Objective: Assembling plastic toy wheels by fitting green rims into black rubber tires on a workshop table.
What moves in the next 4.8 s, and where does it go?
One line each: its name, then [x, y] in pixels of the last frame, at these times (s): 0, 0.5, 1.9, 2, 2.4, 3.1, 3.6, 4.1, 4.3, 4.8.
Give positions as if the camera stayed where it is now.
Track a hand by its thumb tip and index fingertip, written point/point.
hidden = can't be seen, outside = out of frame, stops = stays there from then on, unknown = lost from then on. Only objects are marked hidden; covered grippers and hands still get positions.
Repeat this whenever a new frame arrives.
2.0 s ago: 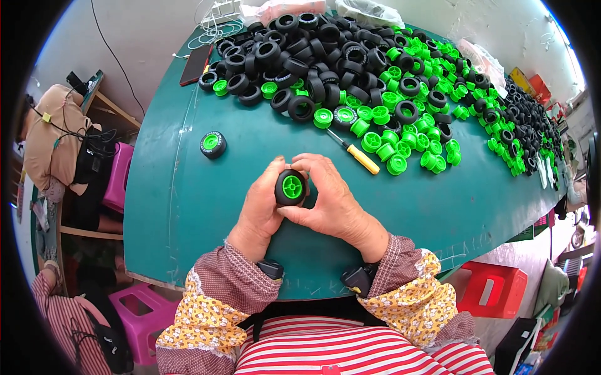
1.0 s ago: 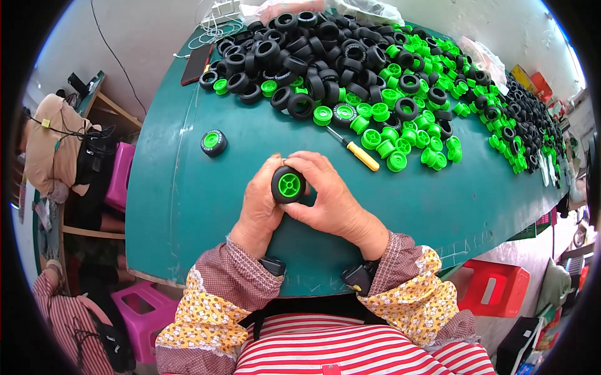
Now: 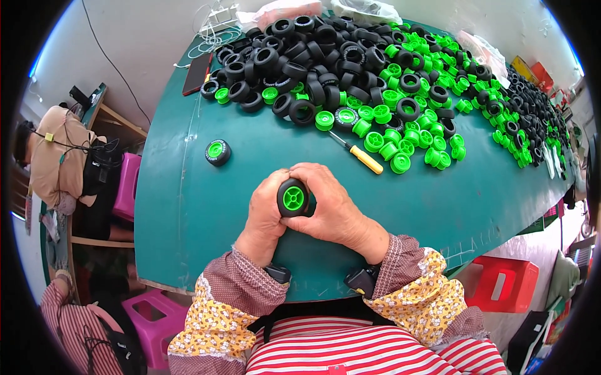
black toy wheel with green rim: [294, 198] [307, 178] [292, 194] [293, 190] [298, 198] [305, 201] [303, 194] [315, 187] [303, 192] [306, 193]
left hand: [279, 170]/[290, 173] [307, 183]/[307, 168] [275, 162]/[294, 169] [273, 160]/[294, 168] [289, 180]/[287, 170] [304, 221]/[296, 187] [305, 195]/[294, 184] [309, 184]/[317, 181] [309, 190]/[310, 182] [310, 192]/[310, 182]
right hand: [288, 217]/[291, 177] [299, 198]/[311, 162] [288, 214]/[292, 177] [288, 212]/[293, 175] [301, 216]/[304, 171] [319, 214]/[314, 186] [310, 213]/[304, 184] [319, 195]/[317, 198] [313, 196]/[311, 187] [316, 192]/[315, 184]

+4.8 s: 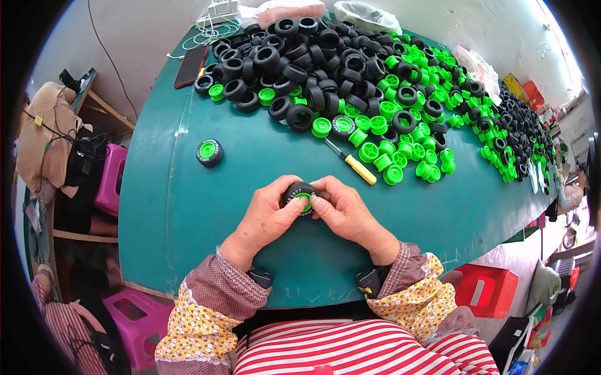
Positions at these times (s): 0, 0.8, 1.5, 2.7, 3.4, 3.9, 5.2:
black toy wheel with green rim: [300, 199] [290, 199] [431, 287] hidden hidden hidden hidden
black rubber tire: [375, 67] [375, 67] [375, 67] [375, 67] [376, 75] [380, 58] [314, 174]
left hand: [306, 199]/[305, 188] [300, 183]/[294, 182] [275, 183]/[280, 182] [297, 206]/[294, 211] [273, 187]/[274, 189] [270, 183]/[272, 185] [296, 194]/[289, 165]
right hand: [311, 199]/[309, 190] [291, 217]/[297, 190] [415, 298]/[435, 278] [479, 215]/[479, 209] [377, 80]/[385, 72] [374, 65]/[382, 68] [324, 168]/[308, 180]

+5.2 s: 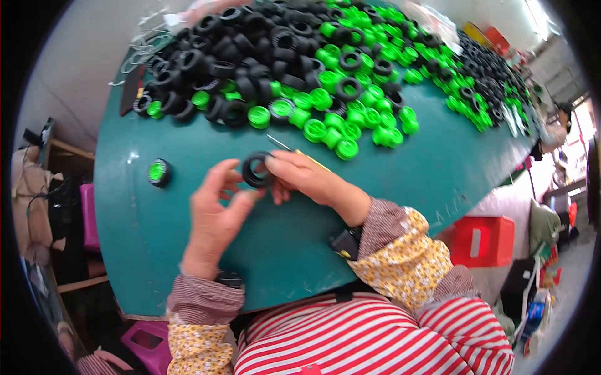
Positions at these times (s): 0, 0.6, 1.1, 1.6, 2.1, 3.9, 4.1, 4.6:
black rubber tire: [258, 170] [252, 181] [255, 192] [229, 186] [221, 198] [189, 199] [201, 186] [221, 173]
green plastic rim: [393, 138] [393, 138] [393, 138] [393, 138] [392, 136] [246, 179] [246, 180] [238, 169]
left hand: [244, 194]/[231, 166] [272, 198]/[253, 164] [268, 201]/[255, 171] [217, 165]/[236, 160] [198, 174]/[225, 178] [199, 195]/[182, 178] [209, 194]/[198, 171] [214, 168]/[231, 154]
right hand: [265, 161]/[256, 176] [270, 179]/[260, 175] [278, 180]/[268, 174] [413, 118]/[411, 115] [391, 148]/[398, 131] [240, 176]/[250, 163] [241, 189]/[245, 166] [232, 184]/[234, 158]

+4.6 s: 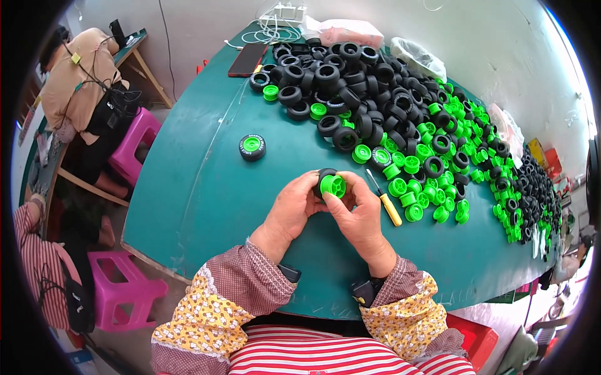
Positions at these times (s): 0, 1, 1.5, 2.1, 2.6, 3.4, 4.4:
black rubber tire: [325, 182] [350, 211] [351, 223] [337, 193] [336, 194] [331, 165] [334, 166]
green plastic rim: [333, 187] [366, 209] [362, 220] [349, 194] [343, 184] [334, 168] [334, 176]
left hand: [313, 174]/[331, 171] [356, 224]/[352, 195] [345, 248]/[351, 201] [343, 202]/[344, 183] [336, 204]/[341, 174] [340, 173]/[339, 163] [349, 179]/[351, 166]
right hand: [324, 195]/[336, 176] [378, 175]/[351, 179] [367, 183]/[342, 185] [363, 177]/[344, 177] [347, 191]/[336, 192] [346, 159]/[335, 153] [351, 153]/[333, 153]

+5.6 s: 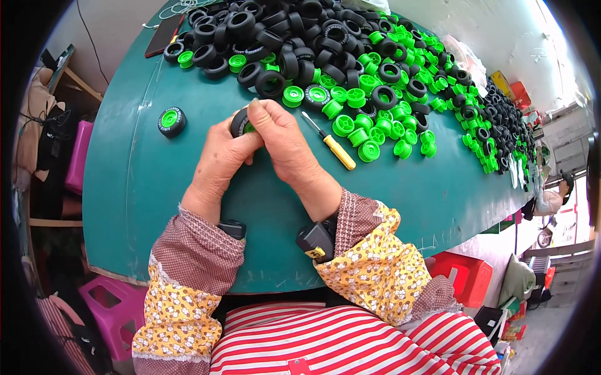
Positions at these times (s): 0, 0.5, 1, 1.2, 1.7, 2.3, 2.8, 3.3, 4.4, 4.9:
black rubber tire: [245, 124] [236, 125] [232, 115] [241, 126] [250, 129] [239, 124] [239, 134] [247, 135] [227, 129] [238, 134]
green plastic rim: [250, 128] [240, 128] [235, 117] [240, 121] [254, 131] [241, 126] [241, 136] [251, 138] [229, 129] [238, 134]
left hand: [264, 133]/[262, 132] [258, 130]/[256, 132] [239, 115]/[244, 114] [258, 123]/[259, 120] [266, 141]/[268, 119] [247, 121]/[258, 118] [259, 141]/[262, 144] [272, 143]/[271, 142] [217, 107]/[232, 121] [221, 109]/[241, 121]
right hand: [254, 99]/[244, 115] [251, 103]/[239, 121] [256, 101]/[242, 108] [251, 107]/[241, 111] [260, 105]/[241, 120] [256, 104]/[243, 118] [243, 117]/[236, 124] [250, 112]/[239, 127] [243, 117]/[236, 133] [247, 121]/[248, 136]

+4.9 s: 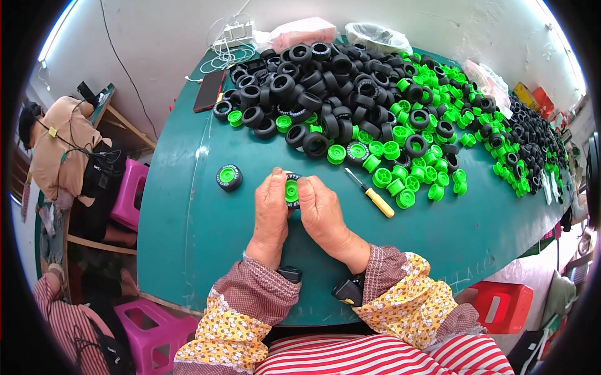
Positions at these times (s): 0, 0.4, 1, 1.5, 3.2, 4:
black rubber tire: [292, 190] [296, 185] [298, 189] [299, 192] [321, 218] [266, 184]
green plastic rim: [292, 190] [296, 185] [298, 190] [299, 194] [321, 218] [266, 183]
yellow-handled screwdriver: [371, 193] [371, 193] [371, 193] [371, 193] [371, 193] [357, 203]
left hand: [276, 169]/[294, 179] [278, 170]/[293, 177] [290, 173]/[297, 178] [289, 173]/[296, 179] [323, 232]/[320, 197] [258, 179]/[271, 175]
right hand: [300, 181]/[301, 192] [312, 172]/[299, 183] [300, 182]/[303, 190] [305, 184]/[297, 192] [342, 228]/[335, 197] [358, 208]/[362, 203]

